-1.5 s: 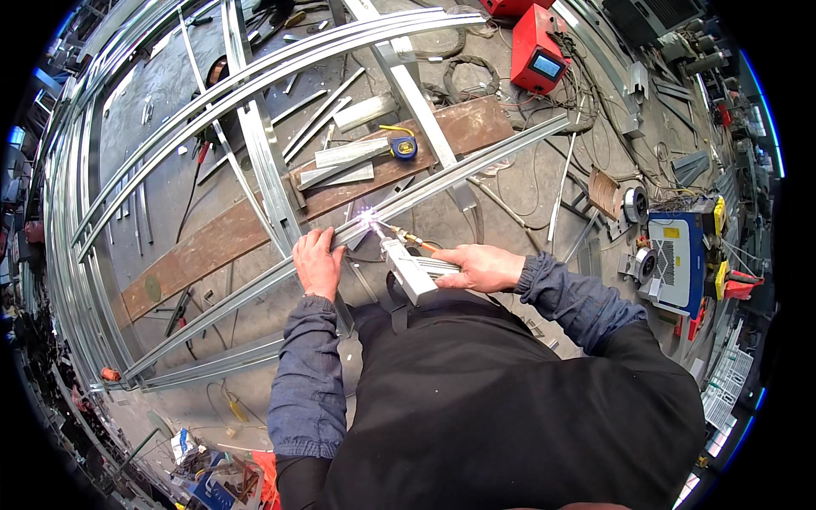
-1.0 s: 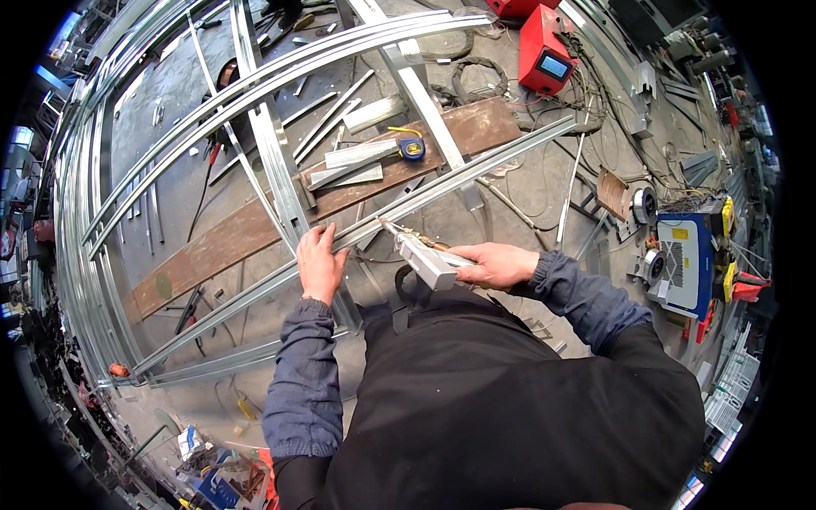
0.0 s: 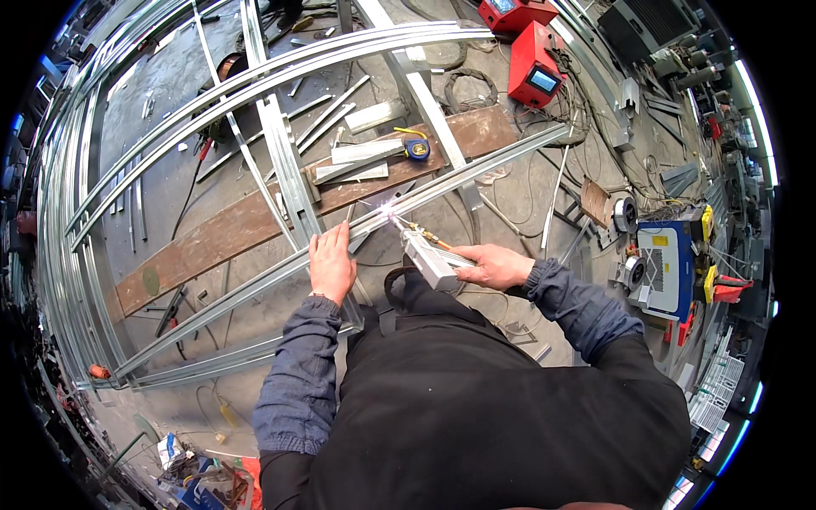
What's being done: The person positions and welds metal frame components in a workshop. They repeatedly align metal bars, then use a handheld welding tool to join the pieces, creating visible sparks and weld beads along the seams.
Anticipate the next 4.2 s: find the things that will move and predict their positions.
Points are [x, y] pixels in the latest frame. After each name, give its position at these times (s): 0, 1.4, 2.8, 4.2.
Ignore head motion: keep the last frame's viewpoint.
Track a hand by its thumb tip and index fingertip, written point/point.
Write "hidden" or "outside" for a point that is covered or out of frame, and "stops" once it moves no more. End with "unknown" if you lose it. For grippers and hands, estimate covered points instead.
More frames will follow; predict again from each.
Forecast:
handheld laser welding gun: [436, 260] [464, 243] [442, 232] [431, 275]
left hand: [352, 260]/[344, 222] [386, 269]/[370, 225] [414, 330]/[426, 295] [440, 338]/[452, 326]
right hand: [456, 275]/[446, 254] [473, 260]/[457, 242] [408, 265]/[424, 236] [422, 291]/[438, 261]

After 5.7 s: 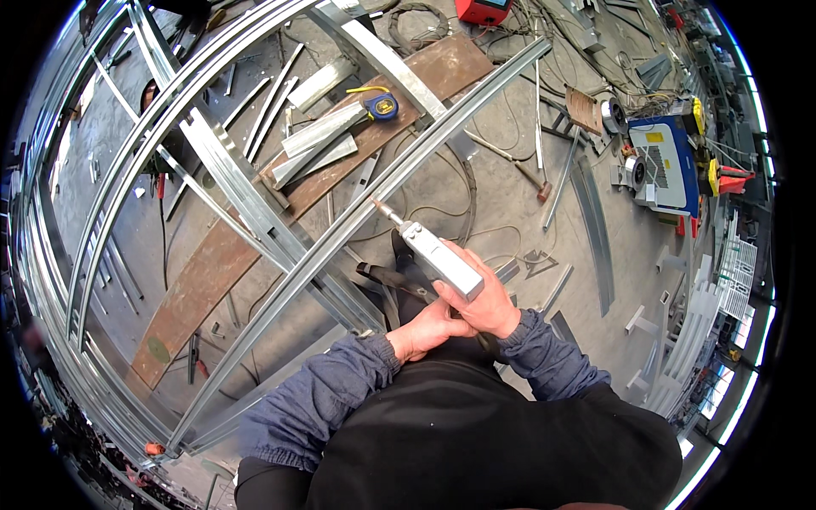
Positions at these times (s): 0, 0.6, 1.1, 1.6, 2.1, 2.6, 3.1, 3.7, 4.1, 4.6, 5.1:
handheld laser welding gun: [441, 260] [440, 259] [440, 260] [439, 261] [438, 260] [436, 258] [437, 258] [437, 259] [438, 259] [438, 260] [490, 216]
left hand: [474, 328]/[481, 300] [472, 329]/[478, 302] [473, 329]/[478, 303] [472, 329]/[478, 301] [472, 329]/[478, 299] [471, 326]/[476, 300] [472, 327]/[476, 296] [469, 329]/[475, 298] [469, 328]/[475, 299] [470, 328]/[477, 299] [500, 329]/[499, 286]

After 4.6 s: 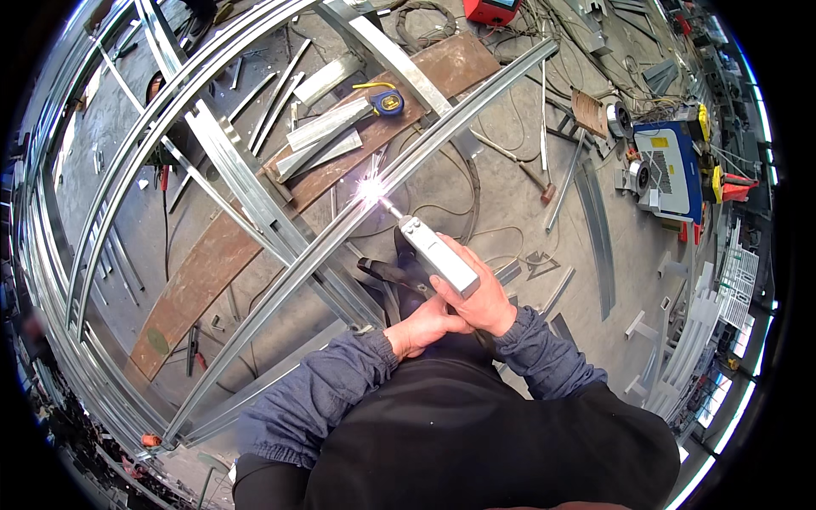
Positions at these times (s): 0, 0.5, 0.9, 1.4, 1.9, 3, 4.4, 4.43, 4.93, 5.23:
handheld laser welding gun: [440, 256] [493, 214] [436, 204] [243, 258] [269, 292] [277, 219] stops
left hand: [470, 326]/[478, 298] [500, 328]/[501, 284] [429, 312]/[426, 284] [307, 358]/[318, 334] [281, 388]/[259, 357] [226, 325]/[235, 270] stops
right hand: [435, 283]/[442, 235] [477, 228]/[486, 194] [433, 215]/[454, 167] [254, 296]/[252, 251] [256, 323]/[275, 289] [258, 226]/[268, 222] [265, 219]/[272, 218] [265, 220]/[272, 218] [264, 224]/[273, 224] [262, 227]/[271, 226]

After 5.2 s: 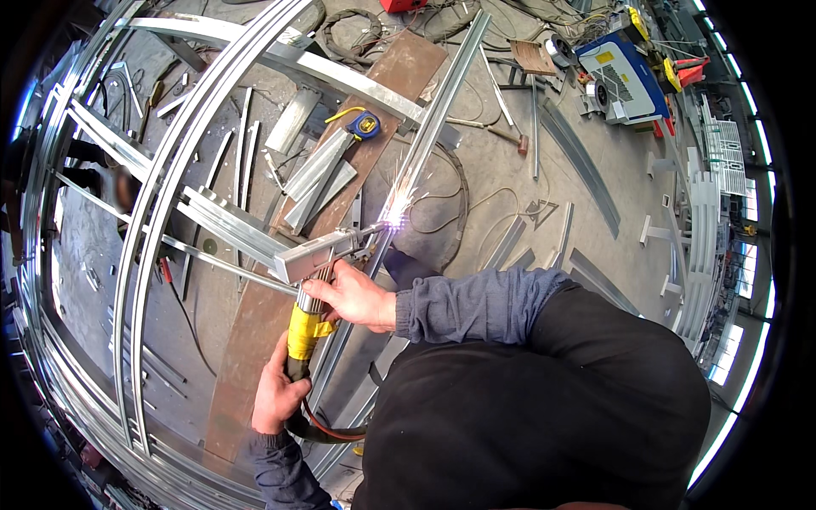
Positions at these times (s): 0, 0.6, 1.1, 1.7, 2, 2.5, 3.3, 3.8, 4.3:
handheld laser welding gun: [315, 272] [315, 277] [329, 325] [398, 269] [483, 142] [528, 50] [518, 54] stops
left hand: [307, 381]/[294, 331] [307, 387]/[294, 336] [370, 427]/[340, 389] [417, 375]/[387, 335] [509, 246]/[470, 209] [542, 113]/[515, 79] [531, 113]/[506, 80] stops
right hand: [306, 284]/[310, 279] [305, 288]/[309, 282] [324, 345]/[326, 315] [415, 285]/[405, 250] [497, 147]/[477, 126] [533, 56]/[514, 50] [522, 57]/[505, 55] stops

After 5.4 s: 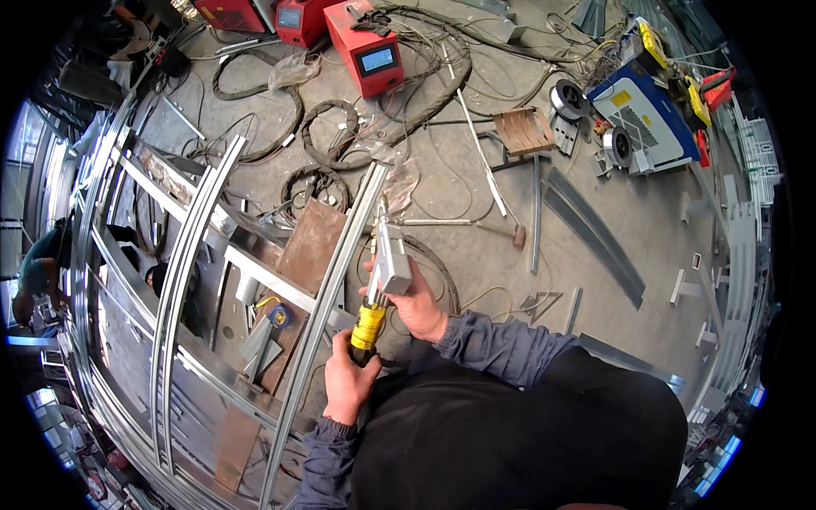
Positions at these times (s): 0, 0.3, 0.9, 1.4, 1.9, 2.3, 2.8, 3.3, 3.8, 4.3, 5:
handheld laser welding gun: [386, 270] [318, 250] [304, 212] [307, 208] [308, 209] [308, 209] [308, 212] [307, 215] [303, 219] [300, 247] [562, 229]
left hand: [377, 356]/[350, 330] [321, 350]/[298, 307] [295, 306]/[291, 272] [298, 298]/[295, 262] [297, 298]/[295, 264] [297, 299]/[295, 265] [297, 301]/[294, 265] [297, 304]/[292, 268] [295, 311]/[291, 276] [320, 348]/[282, 305] [348, 416]/[345, 411]
right hand: [380, 286]/[378, 253] [312, 265]/[326, 243] [283, 222]/[314, 214] [291, 217]/[318, 212] [293, 217]/[318, 213] [292, 218]/[320, 213] [291, 221]/[319, 218] [289, 223]/[320, 221] [288, 230]/[317, 223] [287, 312]/[292, 284] [517, 238]/[507, 247]

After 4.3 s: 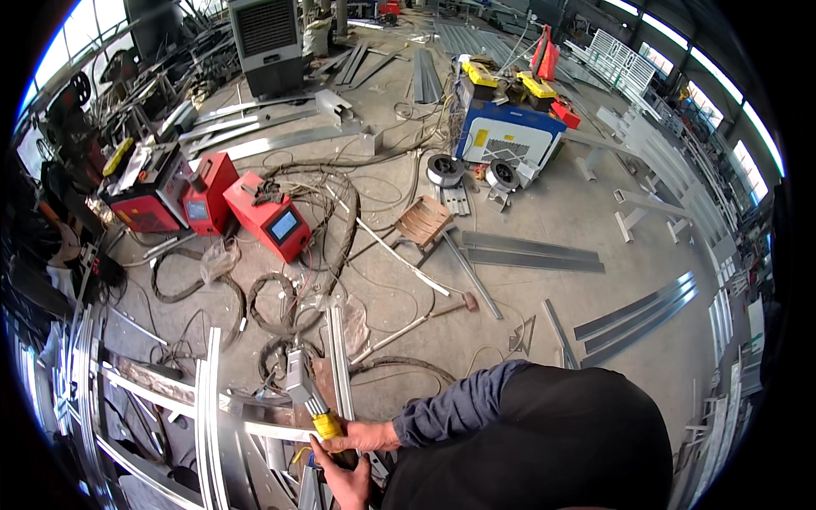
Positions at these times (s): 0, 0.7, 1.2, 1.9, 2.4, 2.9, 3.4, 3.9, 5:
handheld laser welding gun: [307, 391] [481, 274] [452, 294] [439, 297] [463, 305] [417, 363] [376, 371] [365, 360] [360, 361]
long grooved metal rail: [344, 408] [344, 408] [344, 408] outside outside [346, 491] stops
left hand: [363, 454]/[316, 439] [423, 505]/[418, 504] outside outside outside [383, 500]/[359, 488] [411, 460]/[395, 455] [406, 441]/[392, 441] [406, 440]/[392, 441]
right hand: [323, 440]/[315, 423] [456, 303]/[453, 314] [431, 321]/[432, 330] [420, 326]/[422, 335] [437, 336]/[437, 347] [400, 401]/[396, 393] [385, 380]/[364, 388] [372, 362]/[353, 372] [369, 363]/[353, 376]

